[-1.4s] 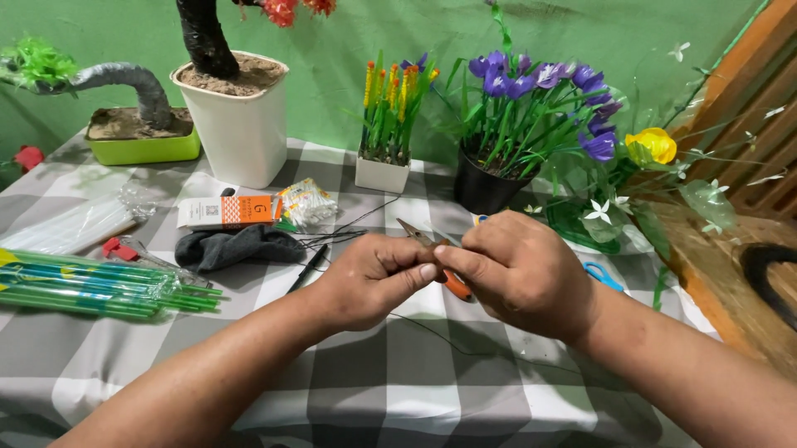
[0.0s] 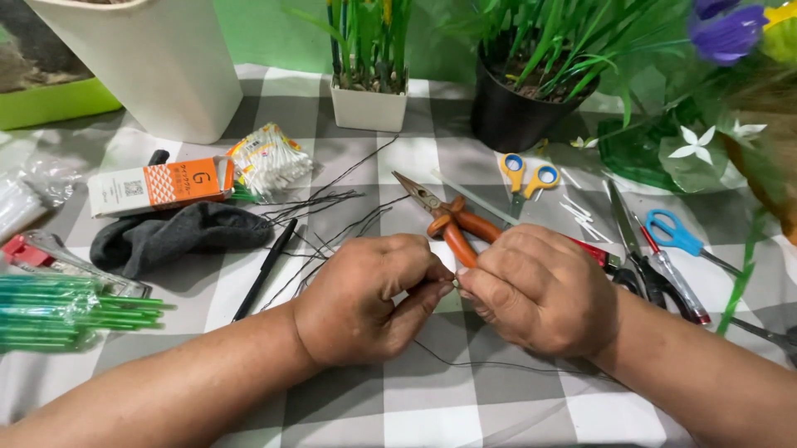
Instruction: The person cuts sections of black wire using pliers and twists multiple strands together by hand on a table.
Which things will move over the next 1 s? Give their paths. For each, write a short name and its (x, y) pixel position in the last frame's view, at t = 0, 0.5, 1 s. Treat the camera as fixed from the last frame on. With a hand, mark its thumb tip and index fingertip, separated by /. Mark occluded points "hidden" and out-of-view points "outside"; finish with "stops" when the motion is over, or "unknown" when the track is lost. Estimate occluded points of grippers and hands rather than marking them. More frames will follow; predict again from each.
left hand: (440, 286)/(430, 292) (437, 290)/(418, 297) (444, 291)/(408, 301)

